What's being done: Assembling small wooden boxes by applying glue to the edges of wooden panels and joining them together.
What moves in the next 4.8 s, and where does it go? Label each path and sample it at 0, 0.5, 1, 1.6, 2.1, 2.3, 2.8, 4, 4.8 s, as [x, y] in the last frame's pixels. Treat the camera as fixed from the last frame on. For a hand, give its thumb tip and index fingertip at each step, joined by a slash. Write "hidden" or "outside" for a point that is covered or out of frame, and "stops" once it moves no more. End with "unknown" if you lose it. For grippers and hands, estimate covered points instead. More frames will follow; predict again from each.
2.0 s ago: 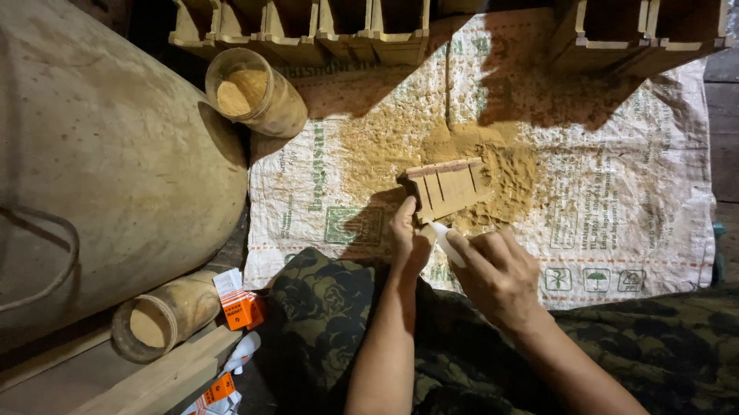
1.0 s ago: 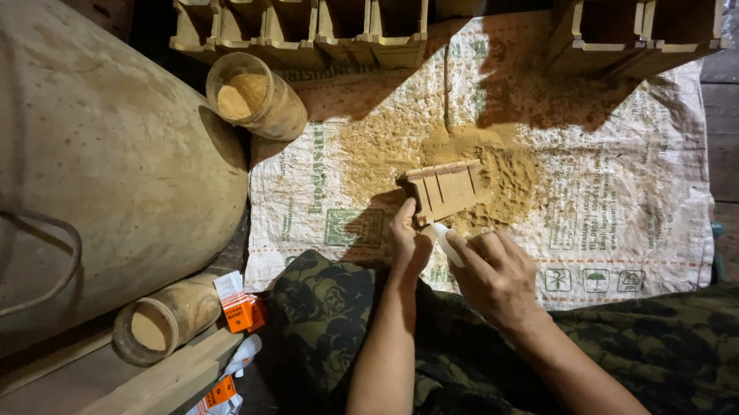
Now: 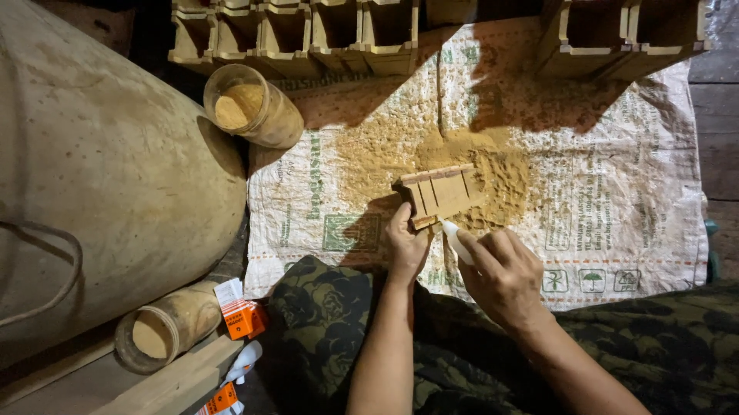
small wooden box: [438, 195] [438, 195] [438, 195] [438, 195] [438, 196] [438, 196] [440, 197] [379, 169] [411, 210]
small white glue bottle: [457, 241] [466, 237] [476, 234] [485, 230] [491, 227] [494, 227] [498, 224] [583, 183] [568, 192]
left hand: [431, 226]/[422, 215] [434, 223]/[421, 216] [437, 225]/[420, 214] [436, 225]/[419, 214] [438, 226]/[421, 214] [438, 225]/[420, 214] [436, 224]/[421, 215] [374, 205]/[378, 181] [374, 208]/[386, 196]
right hand: [466, 249]/[460, 242] [477, 245]/[471, 238] [482, 240]/[479, 232] [493, 237]/[486, 229] [497, 235]/[494, 227] [498, 233]/[496, 225] [504, 230]/[501, 223] [567, 187]/[587, 177] [637, 211]/[661, 181]

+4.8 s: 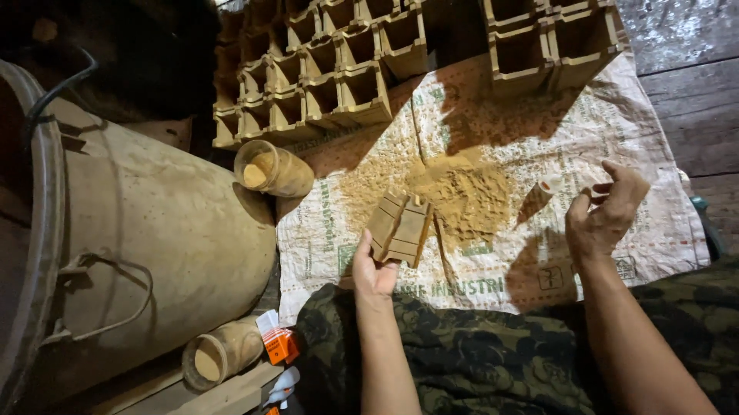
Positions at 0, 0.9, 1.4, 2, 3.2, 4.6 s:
small wooden box: [400, 228] [430, 231] [442, 225] [447, 223] [417, 227] [409, 232]
left hand: [366, 230]/[379, 220] [452, 250]/[409, 216] [457, 254]/[415, 197] [460, 252]/[425, 193] [422, 252]/[396, 196] [439, 244]/[408, 205]
right hand: [597, 196]/[604, 166] [481, 239]/[474, 231] [487, 211]/[488, 207] [469, 207]/[470, 202] [444, 211]/[447, 195] [407, 213]/[406, 213]

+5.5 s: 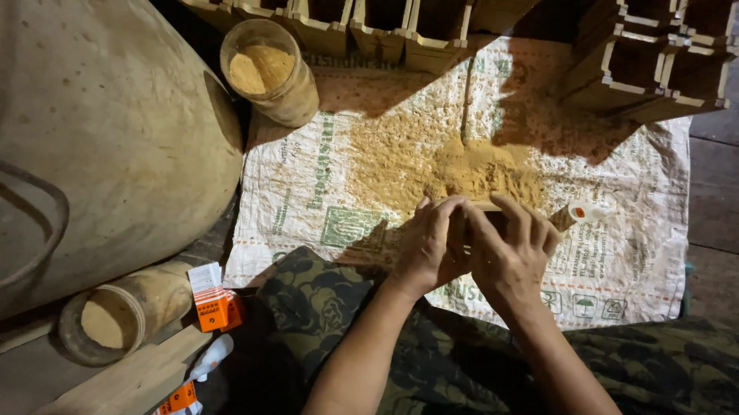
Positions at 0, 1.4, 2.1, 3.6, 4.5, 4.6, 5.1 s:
small wooden box: [468, 233] [462, 202] [462, 201] [473, 201] stops
left hand: [477, 253]/[463, 199] [461, 231]/[436, 164] [456, 233]/[439, 164] [480, 230]/[456, 171] [466, 232]/[449, 167] [469, 235]/[449, 167] [468, 239]/[448, 167]
right hand: [484, 225]/[468, 207] [506, 231]/[507, 227] [493, 227]/[497, 218] [461, 236]/[464, 235] [504, 234]/[504, 224] [497, 240]/[497, 227] [516, 219]/[517, 220]

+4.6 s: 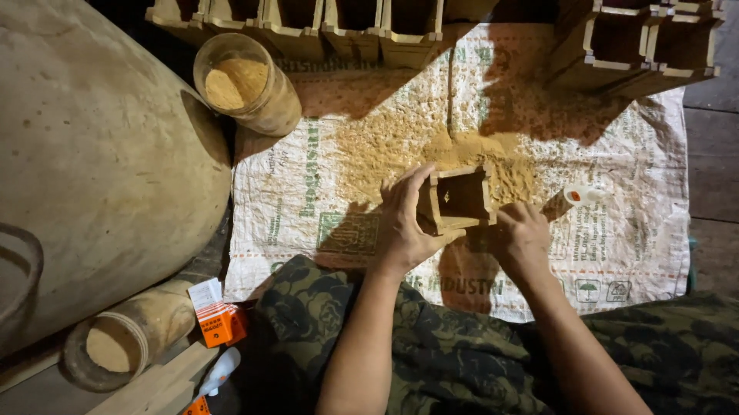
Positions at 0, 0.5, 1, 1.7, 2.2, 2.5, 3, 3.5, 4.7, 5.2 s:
small white glue bottle: [567, 199] [567, 199] [567, 199] [567, 199] [567, 199] [567, 199] [567, 199] [567, 199] [520, 200] [547, 217]
right hand: [493, 233]/[492, 219] [507, 211]/[508, 212] [443, 234]/[451, 229] [506, 190]/[502, 196] [496, 225]/[497, 223] [499, 221]/[500, 214] [486, 219]/[497, 198] [493, 190]/[510, 191] [484, 215]/[501, 207] [536, 225]/[545, 212]

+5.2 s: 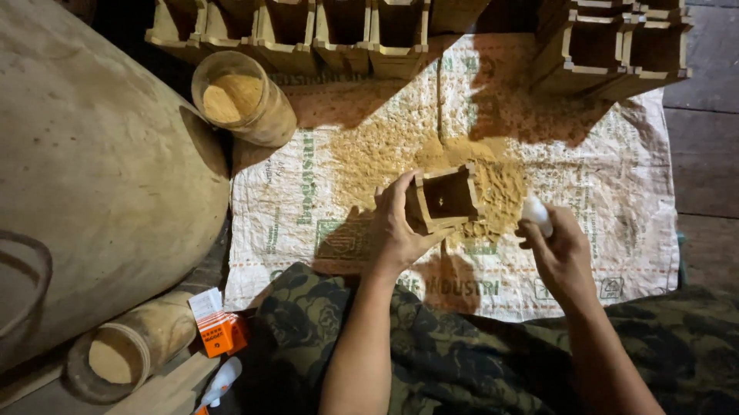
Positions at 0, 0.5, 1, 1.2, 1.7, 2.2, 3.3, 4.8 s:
small white glue bottle: [536, 216] [513, 213] [530, 214] [526, 217] [513, 202] [533, 235] [515, 244] [510, 248]
right hand: [526, 223]/[534, 211] [481, 219]/[498, 210] [516, 223]/[531, 201] [502, 221]/[511, 209] [478, 210]/[492, 199] [518, 242]/[534, 221] [513, 243]/[516, 233] [512, 248]/[510, 240]

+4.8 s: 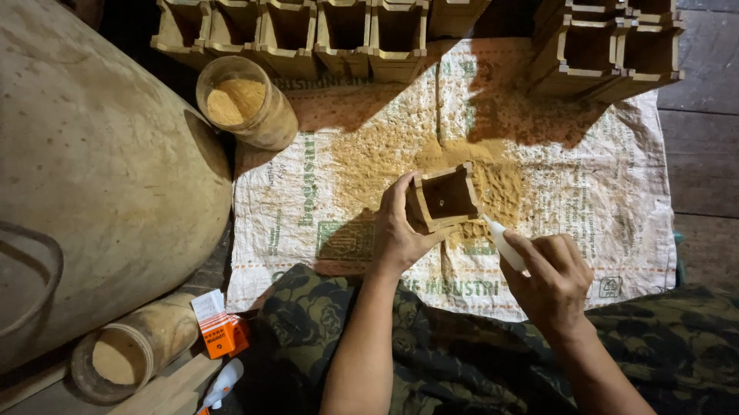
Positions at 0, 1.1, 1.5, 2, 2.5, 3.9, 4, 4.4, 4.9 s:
small wooden box: [445, 198] [444, 198] [445, 199] [445, 198] [453, 205] stops
small white glue bottle: [507, 247] [505, 247] [508, 246] [514, 238] [517, 200] [527, 199] [515, 201] [481, 201] [476, 203]
left hand: [454, 229]/[416, 173] [455, 229]/[418, 172] [454, 228]/[417, 170] [452, 229]/[418, 171] [455, 234]/[427, 174] [460, 230]/[427, 176] [462, 235]/[435, 176] stops
right hand: [510, 247]/[507, 239] [506, 248]/[503, 238] [508, 246]/[508, 239] [517, 236]/[517, 228] [514, 194]/[518, 189] [515, 198]/[533, 190] [512, 202]/[524, 194] [475, 206]/[485, 192] [473, 204]/[481, 194]

